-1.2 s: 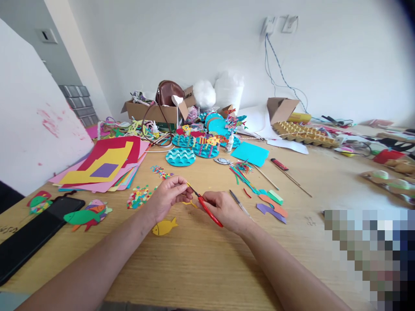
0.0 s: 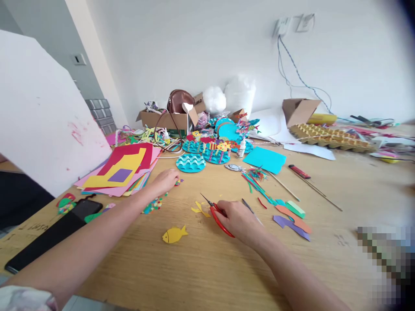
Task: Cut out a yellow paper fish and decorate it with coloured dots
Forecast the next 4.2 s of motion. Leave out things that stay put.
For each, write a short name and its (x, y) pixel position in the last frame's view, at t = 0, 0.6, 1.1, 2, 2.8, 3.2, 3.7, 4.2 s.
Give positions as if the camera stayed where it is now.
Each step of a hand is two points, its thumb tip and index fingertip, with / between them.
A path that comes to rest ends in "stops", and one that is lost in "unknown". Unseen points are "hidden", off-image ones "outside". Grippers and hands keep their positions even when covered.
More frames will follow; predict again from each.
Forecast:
red-handled scissors: (216, 213) (228, 202) (226, 198) (221, 196) (228, 191) (227, 193) (226, 193) (218, 209)
small yellow paper scrap: hidden hidden hidden hidden (212, 198) (212, 199) (212, 202) (198, 185)
left hand: (180, 180)/(179, 178) (196, 196)/(200, 197) (204, 209)/(208, 210) (210, 210)/(212, 211) (211, 196)/(209, 193) (214, 201)/(210, 195) (213, 202)/(213, 203) (199, 185)/(197, 187)
right hand: (214, 208)/(220, 219) (217, 199)/(225, 211) (216, 202)/(223, 208) (222, 204)/(221, 203) (215, 199)/(219, 198) (214, 203)/(220, 199) (213, 202)/(218, 198) (210, 205)/(218, 215)

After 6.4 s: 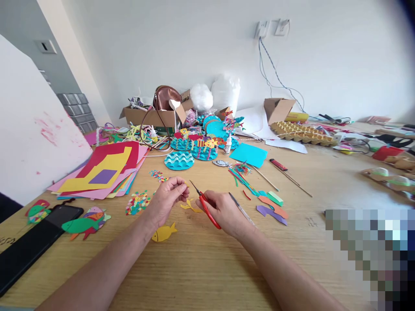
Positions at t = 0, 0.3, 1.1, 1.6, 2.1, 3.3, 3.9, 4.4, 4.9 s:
red-handled scissors: (204, 204) (209, 201) (212, 192) (206, 197) (217, 188) (213, 191) (209, 194) (212, 190) (208, 202)
small yellow paper scrap: (187, 185) (188, 185) (199, 202) (198, 201) (198, 199) (199, 199) (199, 200) (198, 201) (191, 189)
left hand: (189, 186)/(188, 188) (190, 186)/(188, 189) (199, 207)/(197, 210) (196, 204)/(198, 209) (197, 198)/(198, 200) (199, 198)/(197, 205) (196, 200)/(197, 207) (197, 196)/(197, 205) (192, 190)/(191, 196)
right hand: (199, 200)/(206, 211) (199, 197)/(206, 211) (203, 204)/(205, 199) (201, 204)/(202, 203) (206, 196)/(209, 192) (200, 199)/(206, 197) (201, 204)/(204, 200) (201, 202)/(205, 197) (199, 200)/(206, 209)

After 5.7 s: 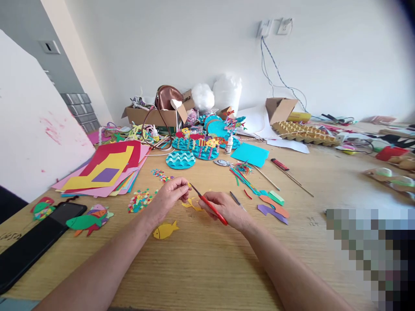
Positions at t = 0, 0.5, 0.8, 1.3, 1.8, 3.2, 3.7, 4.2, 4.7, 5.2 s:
red-handled scissors: (207, 203) (208, 204) (207, 204) (205, 204) (207, 204) (215, 188) (217, 187) (212, 190) (209, 199) (206, 204)
small yellow paper scrap: (189, 185) (190, 185) (190, 186) (188, 185) (190, 186) (201, 193) (201, 193) (200, 199) (191, 184) (189, 185)
left hand: (191, 187)/(190, 192) (192, 189)/(190, 194) (191, 189)/(190, 194) (191, 188)/(188, 194) (191, 188)/(189, 193) (199, 193)/(203, 195) (196, 194)/(203, 193) (197, 198)/(199, 202) (190, 184)/(188, 185) (189, 185)/(187, 187)
right hand: (197, 200)/(210, 213) (197, 201)/(211, 214) (197, 202)/(211, 214) (196, 203)/(210, 214) (197, 202)/(210, 214) (201, 197)/(206, 192) (202, 195)/(208, 190) (201, 200)/(206, 195) (201, 196)/(207, 207) (197, 201)/(210, 214)

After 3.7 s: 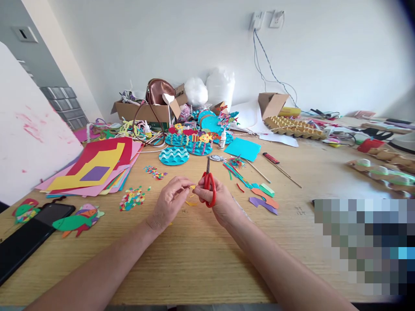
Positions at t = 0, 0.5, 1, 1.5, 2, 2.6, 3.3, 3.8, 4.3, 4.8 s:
red-handled scissors: (209, 181) (204, 184) (202, 194) (199, 198) (199, 199) (201, 196) (199, 197) (202, 195) (205, 190) (206, 187)
small yellow paper scrap: (193, 187) (193, 194) (183, 179) (181, 180) (180, 181) (181, 181) hidden hidden hidden hidden
left hand: (188, 189)/(195, 188) (190, 193)/(192, 197) (182, 179)/(181, 180) (181, 180)/(179, 182) (182, 182)/(179, 184) (182, 182)/(179, 183) (158, 172)/(159, 176) (160, 171)/(165, 169) (179, 194)/(183, 194) (180, 197)/(187, 198)
right hand: (194, 189)/(200, 185) (194, 195)/(199, 190) (193, 191)/(199, 202) (189, 196)/(203, 208) (188, 196)/(203, 208) (190, 195)/(197, 207) (195, 192)/(203, 204) (198, 191)/(204, 201) (200, 186)/(209, 196) (204, 188)/(208, 193)

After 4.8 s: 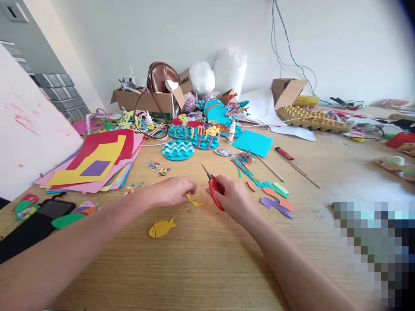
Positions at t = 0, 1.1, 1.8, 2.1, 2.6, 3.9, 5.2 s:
red-handled scissors: (213, 187) (218, 180) (217, 184) (217, 180) (217, 182) (208, 199) (207, 201)
long curved yellow paper scrap: (193, 200) (198, 184) (192, 183) (199, 206) (201, 195) (186, 184) (186, 188)
left hand: (185, 196)/(192, 197) (194, 186)/(187, 200) (197, 183)/(192, 190) (201, 202)/(195, 208) (201, 197)/(198, 204) (190, 176)/(188, 179) (193, 179)/(190, 182)
right hand: (212, 188)/(215, 193) (208, 190)/(212, 186) (204, 188)/(211, 188) (202, 190)/(209, 187) (203, 193)/(209, 186) (199, 195)/(207, 207) (198, 197)/(205, 210)

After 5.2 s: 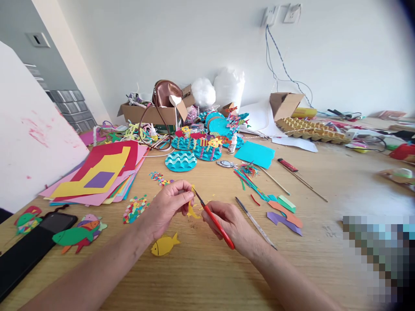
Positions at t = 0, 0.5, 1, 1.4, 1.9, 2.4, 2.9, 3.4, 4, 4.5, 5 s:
red-handled scissors: (212, 217) (211, 218) (216, 212) (216, 203) (224, 197) (212, 217) (214, 218) (214, 217) (213, 218) (211, 217) (221, 199)
long curved yellow paper scrap: (191, 203) (187, 206) (188, 208) (197, 203) (201, 205) (188, 174) (203, 189) (203, 190) (203, 191) (196, 194) (204, 213)
left hand: (197, 193)/(194, 196) (194, 195)/(189, 198) (192, 198)/(190, 197) (199, 198)/(196, 197) (199, 202)/(196, 205) (180, 177)/(178, 180) (196, 188)/(194, 193) (198, 190)/(195, 193) (198, 190)/(193, 193) (192, 191)/(190, 195) (203, 207)/(201, 209)
right hand: (203, 212)/(210, 226) (199, 213)/(211, 228) (201, 215)/(215, 225) (200, 212)/(207, 210) (209, 204)/(215, 200) (203, 211)/(212, 225) (206, 212)/(214, 226) (204, 211)/(215, 226) (203, 210)/(216, 225) (200, 212)/(212, 228) (204, 211)/(211, 206)

